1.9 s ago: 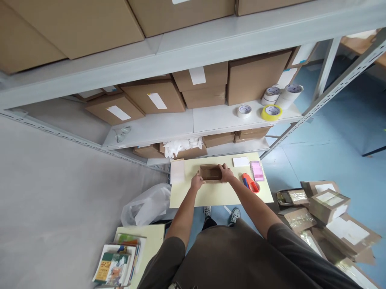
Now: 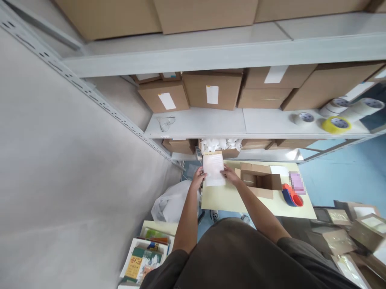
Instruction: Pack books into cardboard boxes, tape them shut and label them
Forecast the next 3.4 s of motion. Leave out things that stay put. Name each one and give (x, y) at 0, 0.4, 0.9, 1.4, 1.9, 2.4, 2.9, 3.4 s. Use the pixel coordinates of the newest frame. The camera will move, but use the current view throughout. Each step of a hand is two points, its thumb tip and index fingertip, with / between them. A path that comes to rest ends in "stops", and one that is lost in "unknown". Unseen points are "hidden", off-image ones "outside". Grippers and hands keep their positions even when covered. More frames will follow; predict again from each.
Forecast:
small cardboard box: (258, 181) (258, 181) (253, 181) (251, 178) (253, 178) (250, 177) (243, 174) (244, 175)
pale pink book: (213, 169) (253, 172) (269, 169) (261, 174) (253, 179) (253, 179) (253, 179) hidden
left hand: (208, 174)/(205, 168) (245, 175)/(240, 167) (257, 181)/(249, 171) (238, 181)/(235, 174) (244, 185)/(239, 173) (245, 195)/(243, 181) (235, 183)/(233, 177) (237, 169)/(234, 166)
right hand: (221, 173)/(219, 165) (260, 178)/(257, 169) (278, 172)/(271, 163) unknown

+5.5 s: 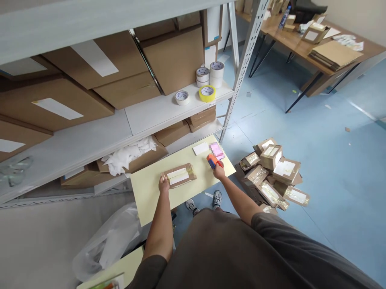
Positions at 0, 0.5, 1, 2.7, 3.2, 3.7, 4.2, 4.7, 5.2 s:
small cardboard box: (179, 176) (180, 178) (179, 182) (179, 180) (179, 180) (178, 181) (179, 177) (168, 180) (150, 190)
orange and blue tape dispenser: (214, 162) (176, 178) hidden (184, 174) (184, 174) (183, 174) (193, 170) (185, 171) (153, 183)
left hand: (166, 176)/(165, 176) (168, 177)/(166, 176) (162, 178)/(167, 175) (146, 181)/(149, 181) unknown
right hand: (214, 170)/(214, 166) (179, 181)/(181, 178) unknown

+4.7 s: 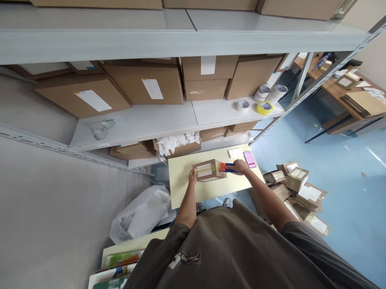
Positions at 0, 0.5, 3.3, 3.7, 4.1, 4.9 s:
small cardboard box: (208, 170) (198, 174) (211, 168) (214, 166) stops
orange and blue tape dispenser: (226, 167) (199, 169) (214, 163) (229, 164) (224, 166) (242, 172)
left hand: (196, 167)/(197, 170) (191, 165)/(192, 164) (207, 159)/(202, 156) (209, 161)/(203, 157) stops
right hand: (225, 167)/(233, 169) (197, 172)/(205, 167) (214, 165)/(222, 162) (230, 165)/(238, 163) (227, 167)/(231, 165) (222, 166)/(221, 165)

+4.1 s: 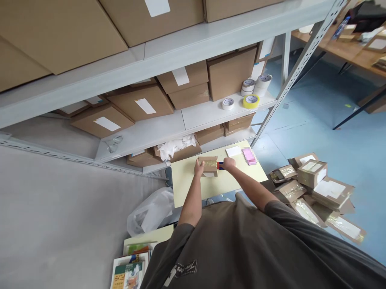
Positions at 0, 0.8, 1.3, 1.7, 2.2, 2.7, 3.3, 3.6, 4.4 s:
orange and blue tape dispenser: (220, 165) (241, 171) stops
left hand: (203, 162)/(199, 158) (203, 162)/(198, 160) (207, 174)/(201, 167) unknown
right hand: (221, 166)/(226, 164) (214, 166)/(213, 164) (216, 177)/(215, 166) (220, 180)/(217, 172) (237, 161)/(236, 153) (233, 161)/(230, 154) (233, 148)/(234, 148) (240, 149)/(239, 149) (234, 152)/(236, 152)

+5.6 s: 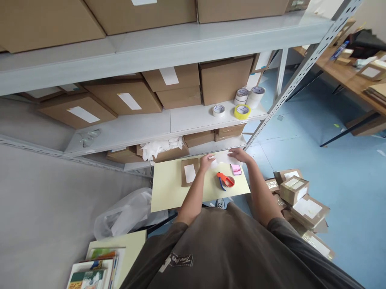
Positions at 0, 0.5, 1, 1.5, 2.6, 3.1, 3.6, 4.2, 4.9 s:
white adhesive label: (215, 161) (210, 168) (195, 160) (196, 160) (205, 167) (185, 173) (148, 170) (145, 168) (186, 175)
white label backing paper: hidden hidden hidden hidden hidden (194, 170) (171, 155) hidden hidden
left hand: (216, 158)/(214, 155) (211, 170)/(210, 165) (198, 167)/(198, 169) (200, 169)/(199, 169) (199, 171)/(203, 170) (177, 170)/(179, 172) (146, 172)/(151, 174) (143, 173)/(148, 173) (183, 181)/(182, 177)
right hand: (229, 154)/(231, 156) (215, 167)/(208, 163) (209, 166)/(208, 166) (207, 170)/(207, 173) (207, 172)/(207, 175) (198, 170)/(202, 172) (171, 155)/(176, 155) (168, 148)/(170, 151) (187, 178)/(190, 180)

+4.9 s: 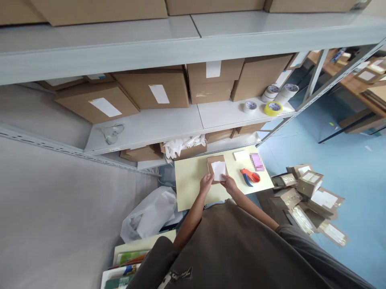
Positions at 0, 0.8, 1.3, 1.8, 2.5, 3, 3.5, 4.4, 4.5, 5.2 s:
small cardboard box: (217, 169) (217, 169) (216, 167) (217, 168) (203, 170) (230, 164) (304, 206) (302, 217) stops
left hand: (217, 176)/(212, 173) (221, 177)/(221, 179) (223, 177)/(219, 168) (223, 183)/(218, 166) (206, 181)/(197, 172) (231, 179)/(225, 164) unknown
right hand: (221, 173)/(222, 176) (227, 176)/(229, 171) (225, 175)/(224, 165) (222, 178)/(224, 177) (209, 178)/(208, 177) (238, 179)/(237, 172) (329, 238)/(336, 231) (385, 282)/outside (376, 268)/(380, 262) (267, 175)/(269, 166)

